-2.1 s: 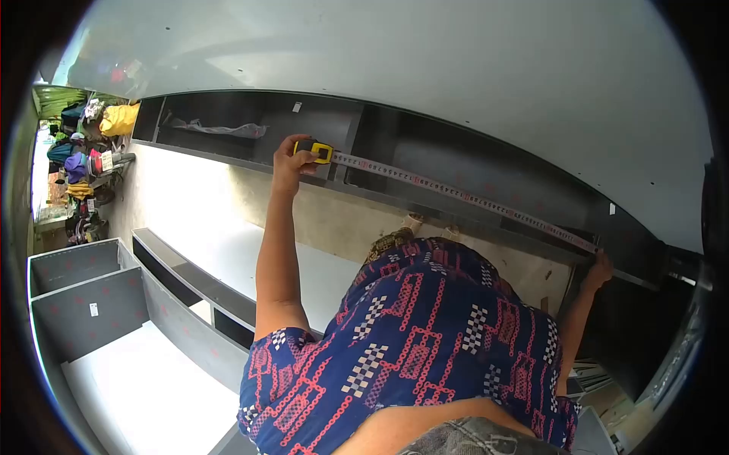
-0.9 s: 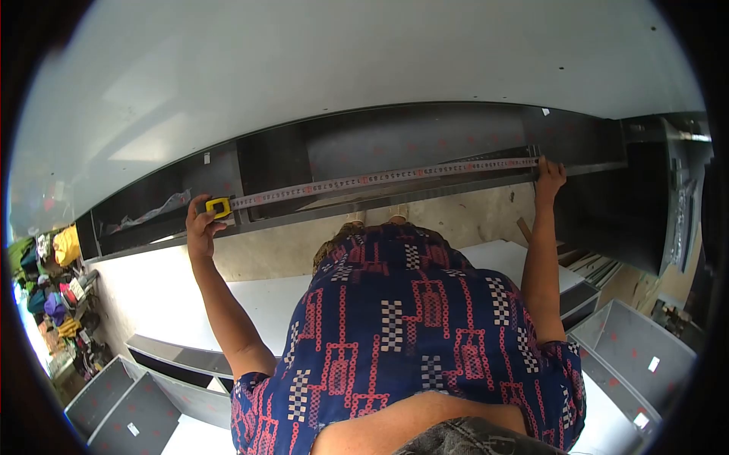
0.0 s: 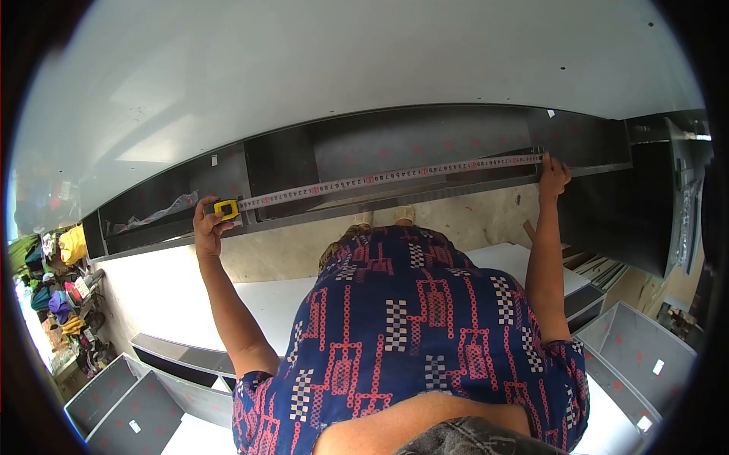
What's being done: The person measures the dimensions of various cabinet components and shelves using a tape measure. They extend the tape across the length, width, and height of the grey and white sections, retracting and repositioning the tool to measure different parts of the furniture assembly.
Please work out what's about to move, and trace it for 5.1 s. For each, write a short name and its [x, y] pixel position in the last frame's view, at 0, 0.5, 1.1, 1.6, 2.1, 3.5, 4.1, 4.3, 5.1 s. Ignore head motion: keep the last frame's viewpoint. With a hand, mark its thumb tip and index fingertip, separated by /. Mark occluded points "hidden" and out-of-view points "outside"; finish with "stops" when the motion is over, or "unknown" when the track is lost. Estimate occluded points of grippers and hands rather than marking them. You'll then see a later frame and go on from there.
yellow and black tape measure: [226, 210] [224, 209] [303, 191] [440, 171] [448, 171] [460, 202] [459, 205] [460, 196] [473, 189]
left hand: [219, 214]/[217, 197] [220, 212]/[217, 196] [313, 203]/[298, 177] [444, 187]/[434, 155] [448, 192]/[444, 152] [461, 226]/[465, 185] [462, 231]/[465, 187] [464, 224]/[464, 176] [483, 213]/[467, 168]
right hand: [542, 156]/[545, 160] [544, 156]/[546, 156] [536, 155]/[537, 157] [548, 158]/[545, 163] [479, 161]/[481, 162] [473, 205]/[477, 203] [474, 198]/[477, 197] [476, 189]/[479, 187] [550, 107]/[545, 105]

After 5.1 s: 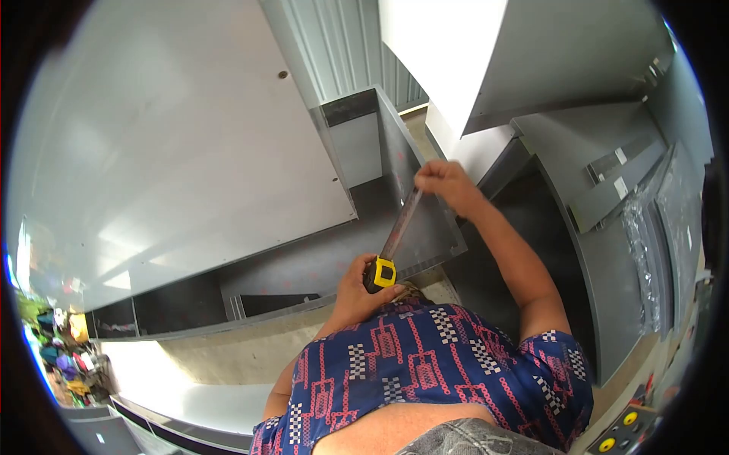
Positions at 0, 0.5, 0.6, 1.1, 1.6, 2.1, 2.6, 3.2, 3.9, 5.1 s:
yellow and black tape measure: [382, 273] [385, 259] [383, 255] [404, 270] [396, 269] [359, 299] [341, 379] [359, 373] [361, 368] [361, 360]
left hand: [398, 290]/[375, 260] [405, 260]/[373, 256] [404, 250]/[375, 256] [420, 249]/[396, 268] [417, 253]/[387, 266] [385, 295]/[350, 294] [367, 381]/[330, 368] [377, 372]/[348, 364] [379, 364]/[358, 362] [382, 359]/[363, 355]
right hand: [419, 181]/[417, 183] [359, 105]/[366, 108] [353, 102]/[360, 106] [375, 147]/[383, 149] [367, 141]/[371, 142] [360, 132]/[360, 128] [363, 133]/[365, 128] [367, 133]/[367, 128] [366, 121]/[364, 112] [360, 111]/[361, 104]

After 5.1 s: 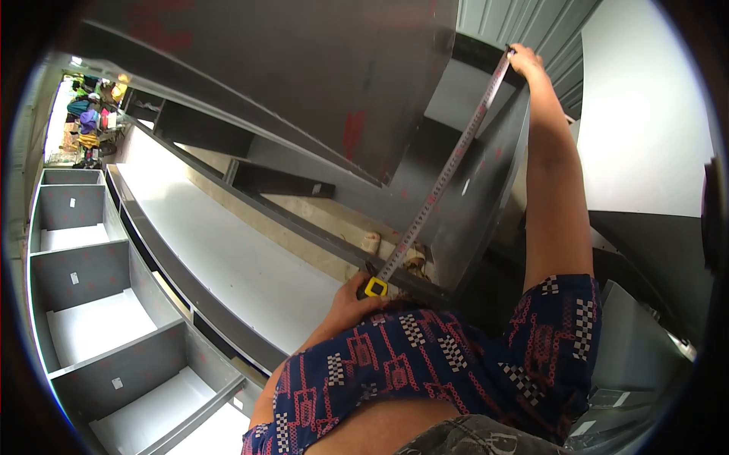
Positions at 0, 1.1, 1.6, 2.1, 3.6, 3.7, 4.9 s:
yellow and black tape measure: [374, 288] [392, 251] [377, 268] [154, 308] hidden hidden hidden
left hand: [385, 300]/[377, 285] [406, 267]/[387, 236] [402, 289]/[379, 237] [192, 339]/[107, 278] unknown
right hand: [506, 53]/[510, 45] [494, 21]/[499, 10] [427, 162]/[433, 134] [369, 285]/[396, 263] [420, 183]/[415, 187] [420, 178]/[414, 180] [414, 174]/[407, 175]

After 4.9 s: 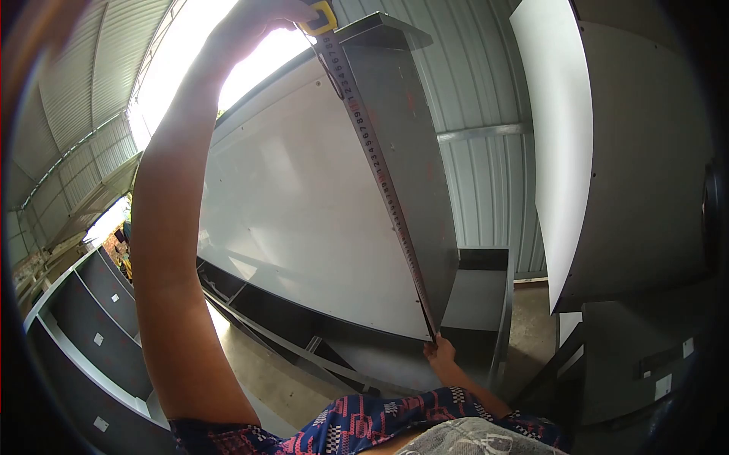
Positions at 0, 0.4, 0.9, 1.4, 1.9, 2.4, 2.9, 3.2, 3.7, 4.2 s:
yellow and black tape measure: [318, 17] [321, 16] [324, 20] [387, 173] [402, 226] [396, 214] [320, 118] [420, 304] [435, 337] [448, 371]
left hand: [298, 16]/[311, 9] [313, 22]/[323, 14] [297, 14]/outside [315, 36]/[329, 5] [339, 56]/[349, 28] [344, 63]/[348, 33] [361, 152]/[362, 100] [427, 319]/[442, 284] [445, 353]/[443, 325] [441, 371]/[450, 353]
right hand: [438, 333]/[434, 336] [439, 334]/[434, 335] [439, 333]/[433, 335] [440, 332]/[432, 336] [440, 332]/[433, 337] [438, 334]/[432, 338] [437, 334]/[431, 338] [434, 336]/[430, 340] [467, 338]/[463, 341] [477, 376]/[480, 376]

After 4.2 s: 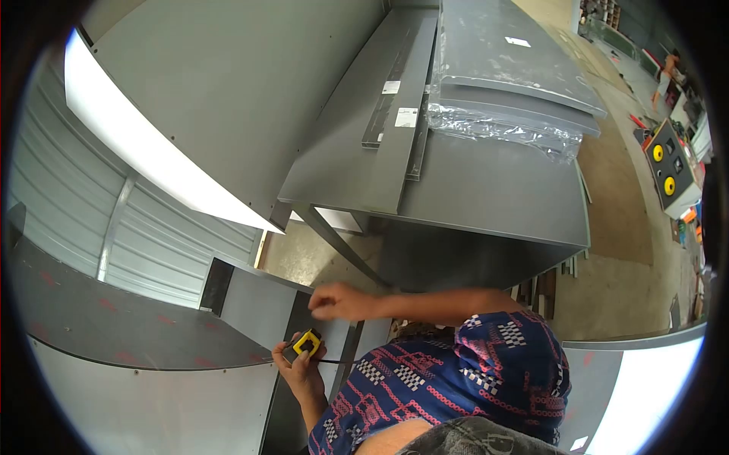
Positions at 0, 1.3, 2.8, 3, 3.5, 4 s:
yellow and black tape measure: [304, 345] [372, 234] [186, 233] [166, 214] [138, 131] [134, 105]
left hand: [303, 354]/[285, 341] [384, 250]/[360, 214] [233, 230]/[203, 214] [205, 205]/[179, 197] [156, 120]/[136, 131] [142, 88]/[125, 112]
right hand: [315, 314]/[317, 310] [398, 226]/[389, 207] [134, 83]/[147, 69] [112, 96]/[123, 79] [98, 28]/[102, 25] unknown

